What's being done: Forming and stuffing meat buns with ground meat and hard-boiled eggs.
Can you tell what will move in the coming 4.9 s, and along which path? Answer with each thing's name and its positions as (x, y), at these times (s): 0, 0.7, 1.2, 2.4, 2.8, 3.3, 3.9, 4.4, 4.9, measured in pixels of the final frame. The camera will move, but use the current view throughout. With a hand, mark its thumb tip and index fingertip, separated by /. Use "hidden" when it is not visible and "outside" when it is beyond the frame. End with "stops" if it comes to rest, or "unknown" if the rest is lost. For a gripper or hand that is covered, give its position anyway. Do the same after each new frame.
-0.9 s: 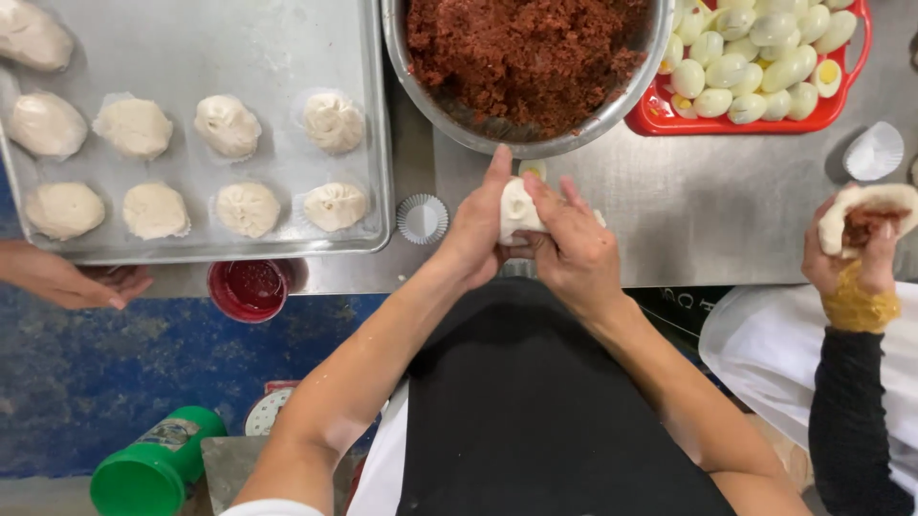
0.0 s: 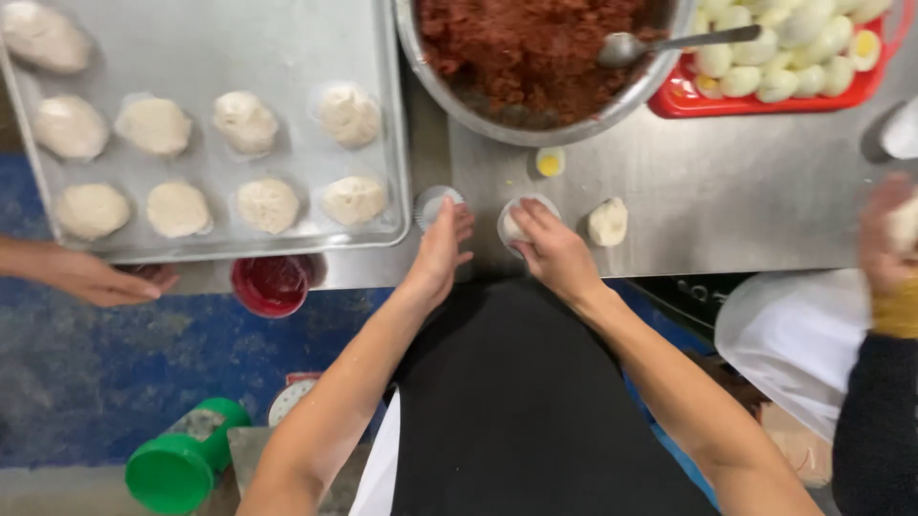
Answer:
sealed white bun: (521, 221) outside outside stops
piece of dough for wrapper: (608, 222) (608, 222) (608, 222) (517, 172) (527, 210) (488, 186) (481, 157) (519, 83) (451, 107)
metal spoon: (668, 44) (668, 44) (668, 44) (668, 44) (668, 44) (628, 55) (582, 74) (542, 91) hidden
left hand: (441, 194)/(469, 201) (429, 186)/(481, 204) (478, 164)/(519, 186) (480, 65)/(556, 43) (548, 216)/(540, 209) (477, 165)/(492, 168) (481, 152)/(484, 137) (484, 78)/(518, 69) (430, 85)/(451, 81)
right hand: (511, 240)/(513, 204) (306, 31)/outside (644, 218)/(655, 203) (572, 127)/outside (565, 172)/(560, 141) (654, 75)/(647, 58) (582, 107)/(569, 108) (580, 138)/(566, 103) (576, 101)/(569, 100)

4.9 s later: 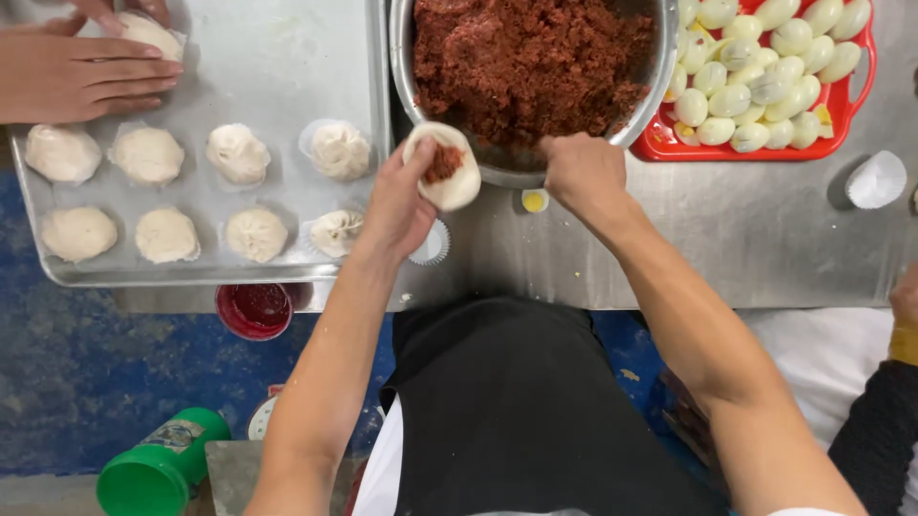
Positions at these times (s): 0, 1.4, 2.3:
piece of dough for wrapper: (442, 166) (488, 156) (475, 227)
metal spoon: hidden (537, 149) (612, 90)
left hand: (423, 140)/(444, 135) (492, 139)/(494, 123) (476, 213)/(488, 215)
right hand: (562, 155)/(556, 153) (574, 207)/(572, 169) (534, 197)/(548, 194)

